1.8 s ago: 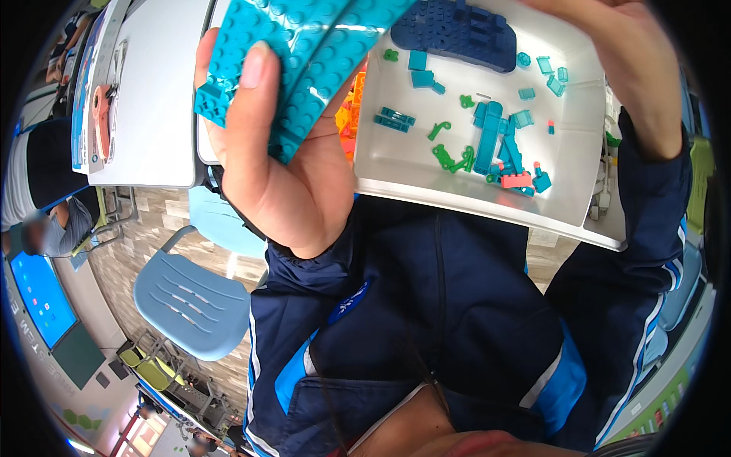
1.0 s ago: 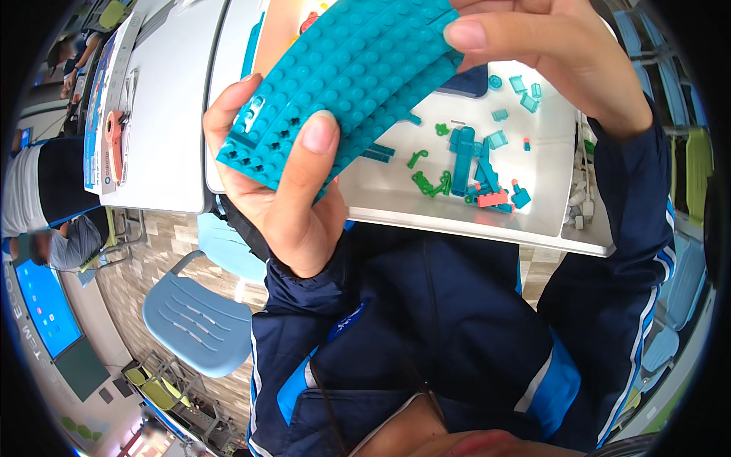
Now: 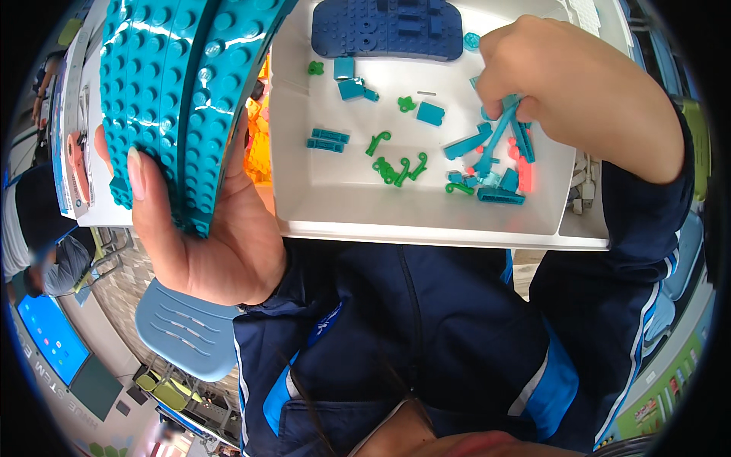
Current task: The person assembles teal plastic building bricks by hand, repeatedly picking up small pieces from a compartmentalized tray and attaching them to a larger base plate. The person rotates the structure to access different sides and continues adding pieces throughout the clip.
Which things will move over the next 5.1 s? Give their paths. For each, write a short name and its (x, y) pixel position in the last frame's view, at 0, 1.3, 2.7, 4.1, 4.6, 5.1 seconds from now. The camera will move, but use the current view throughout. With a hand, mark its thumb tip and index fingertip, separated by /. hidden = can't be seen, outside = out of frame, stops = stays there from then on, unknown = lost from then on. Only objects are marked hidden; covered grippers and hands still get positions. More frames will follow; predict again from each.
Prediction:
large teal base plate assembly: (183, 97) (197, 108) (165, 107) (279, 109) (220, 108) (218, 105)
left hand: (119, 216)/(112, 118) (125, 182)/(122, 113) (133, 192)/(118, 142) (263, 159)/(213, 103) (165, 153)/(147, 110) (162, 154)/(148, 111)
right hand: (523, 96)/(508, 94) (400, 155)/(344, 141) (432, 185)/(427, 182) (572, 131)/(548, 107) outside outside

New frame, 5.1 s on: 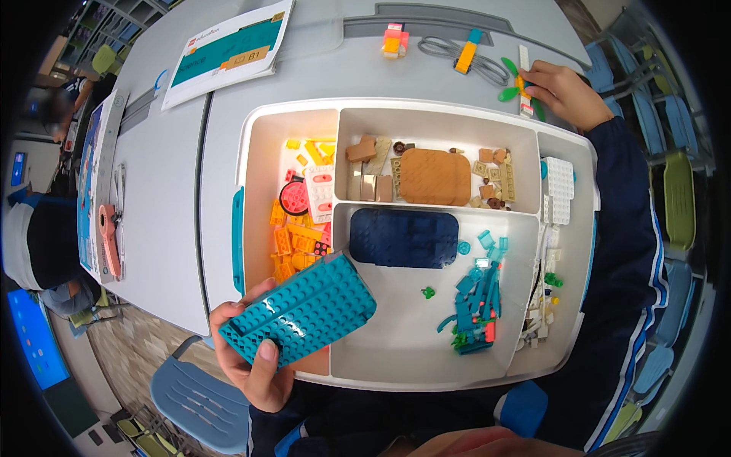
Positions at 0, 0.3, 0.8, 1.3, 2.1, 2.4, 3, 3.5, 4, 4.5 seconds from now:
large teal base plate assembly: (299, 312) (298, 309) (299, 318) (293, 294) (275, 288) (282, 287) (324, 319) (347, 356) (361, 346) (375, 346)
small teal brick: hidden hidden hidden hidden hidden hidden hidden (401, 318) (415, 305) (442, 292)
small teal brick: hidden hidden hidden hidden (458, 311) (458, 311) (468, 298) (464, 319) (457, 335) (462, 348)
left hand: (270, 346)/(237, 295) (269, 336)/(241, 282) (253, 335)/(245, 285) (229, 344)/(218, 289) (218, 339)/(197, 289) (226, 331)/(210, 280) (260, 352)/(250, 294) (299, 386)/(262, 326) (308, 370)/(291, 308) (299, 354)/(315, 290)
right hand: (534, 92)/(524, 77) (537, 90)/(525, 74) (529, 86)/(527, 70) (529, 257)/(514, 237) (516, 295)/(497, 289) (508, 295)/(491, 284) (474, 297)/(466, 289) (499, 313)/(495, 308) (488, 316)/(459, 343) (476, 332)/(468, 360)

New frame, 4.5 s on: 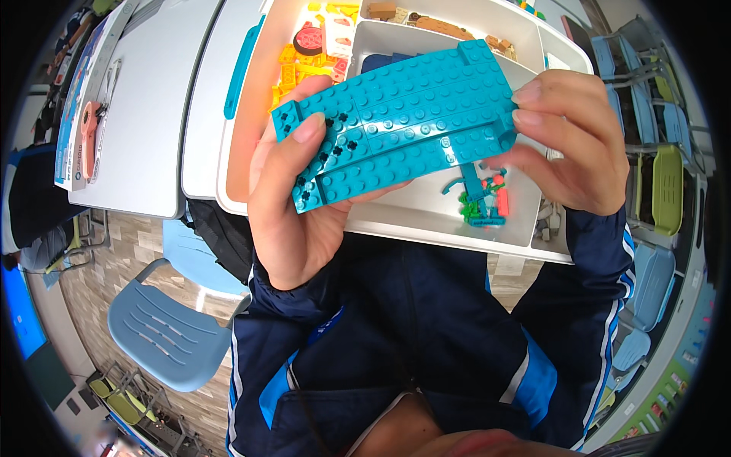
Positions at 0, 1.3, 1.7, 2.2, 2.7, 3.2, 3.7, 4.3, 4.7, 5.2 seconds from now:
large teal base plate assembly: (397, 123) (355, 110) (366, 112) (409, 122) (410, 128) (398, 125) (392, 120) (402, 134) (373, 124) (354, 96)
small teal brick: (475, 53) hidden hidden hidden (463, 60) (465, 48) (463, 46) (438, 41) (422, 39) hidden
small teal brick: hidden (466, 181) (477, 160) (512, 106) (507, 112) (507, 121) (574, 99) (502, 127) (460, 145) (417, 164)
left hand: (297, 121)/(326, 77) (263, 145)/(298, 81) (270, 148)/(301, 80) (310, 127)/(341, 76) (316, 119)/(348, 82) (346, 135)/(336, 78) (408, 165)/(328, 99) (380, 177)/(316, 109) (346, 168)/(277, 103) (398, 127)/(299, 41)
right hand: (506, 144)/(519, 114) (475, 183)/(477, 169) (490, 163)/(488, 152) (519, 130)/(527, 102) (514, 132)/(519, 90) (513, 135)/(508, 90) (558, 104)/(549, 53) (500, 92)/(479, 107) (459, 184)/(435, 173) (508, 149)/(502, 144)

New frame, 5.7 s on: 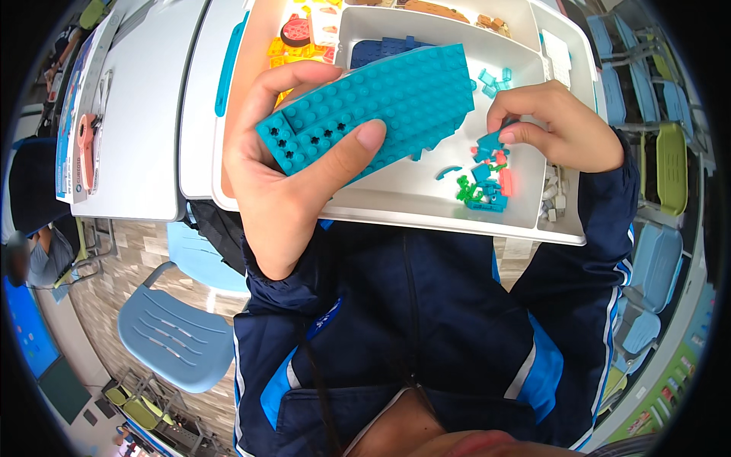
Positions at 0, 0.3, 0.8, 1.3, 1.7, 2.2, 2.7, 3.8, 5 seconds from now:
large teal base plate assembly: (371, 114) (383, 122) (376, 117) (370, 119) (369, 117) (352, 106) (355, 107) (364, 106) (345, 105)
teal brick separator: (492, 139) (504, 106) (499, 92) (487, 97) (507, 93) (492, 111) (489, 115) (498, 114) hidden
small teal brick: hidden hidden hidden hidden (457, 58) (430, 32) (433, 38) (443, 46) (425, 19)
small teal brick: hidden hidden (478, 93) (469, 99) (487, 99) (465, 119) (461, 120) hidden hidden
left hand: (379, 133)/(331, 72) (387, 144)/(345, 82) (387, 139)/(342, 82) (378, 138)/(338, 81) (367, 133)/(322, 73) (353, 123)/(305, 68) (363, 128)/(311, 69) (364, 128)/(314, 70) (315, 127)/(258, 67)
right hand: (511, 135)/(505, 125) (522, 108)/(509, 101) (518, 94)/(503, 85) (508, 93)/(492, 86) (527, 80)/(505, 76) (517, 101)/(501, 97) (518, 103)/(501, 97) (529, 101)/(509, 95) (455, 138)/(449, 128)

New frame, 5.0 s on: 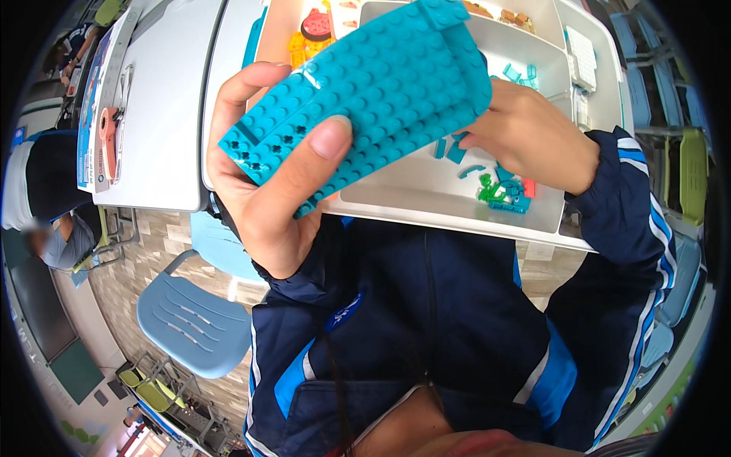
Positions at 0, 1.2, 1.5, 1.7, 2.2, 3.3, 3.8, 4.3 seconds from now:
large teal base plate assembly: (363, 101) (344, 98) (345, 95) (310, 88) (340, 88) (340, 91) (345, 93) (350, 96)
small teal brick: (443, 13) hidden hidden hidden hidden (400, 6) (411, 11) (423, 18)
small teal brick: hidden hidden hidden (421, 96) hidden (483, 38) (440, 45) (444, 55)
left hand: (331, 123)/(274, 63) (282, 115)/(283, 52) (260, 109)/(290, 55) (253, 105)/(240, 60) (288, 108)/(248, 53) (315, 110)/(269, 62) unknown
right hand: (479, 135)/(473, 125) (481, 64)/(479, 68) (455, 49)/(455, 48) (461, 54)/(439, 25) (467, 102)/(444, 92) (493, 48)/(477, 1) (467, 53)/(451, 26) (460, 53)/(435, 17)

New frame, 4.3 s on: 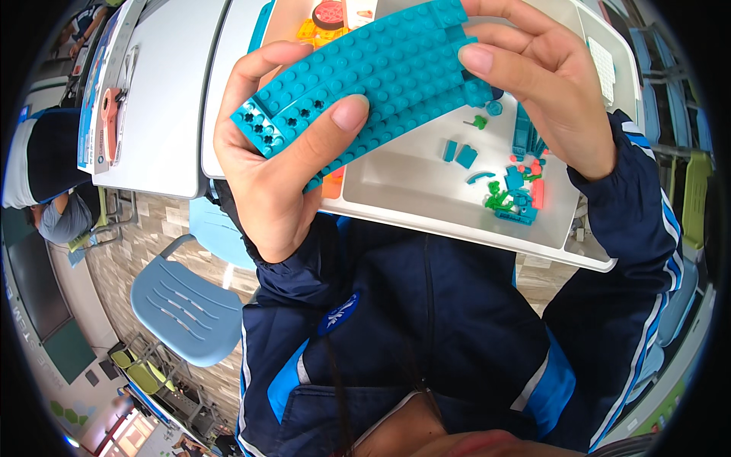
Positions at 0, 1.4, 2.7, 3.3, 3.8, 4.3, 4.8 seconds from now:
large teal base plate assembly: (363, 89) (361, 89) (376, 94) (347, 51) (366, 94) (431, 108) (437, 120)
small teal brick: (449, 13) hidden (468, 25) (469, 7) (462, 171) hidden hidden
small teal brick: (466, 55) (538, 81) (484, 67) (468, 45) (422, 187) hidden hidden
small teal brick: (466, 157) (466, 157) (466, 157) (466, 157) (462, 82) (493, 55) (553, 16)
left hand: (354, 110)/(301, 46) (366, 118)/(307, 50) (356, 114)/(315, 46) (288, 105)/(281, 45) (306, 69)/(320, 31) (426, 130)/(402, 48) (425, 130)/(401, 49)
right hand: (485, 55)/(460, 13) (542, 122)/(540, 76) (497, 124)/(452, 74) (484, 164)/(468, 132) (481, 99)/(466, 78) (533, 77)/(519, 31) (582, 35)/outside

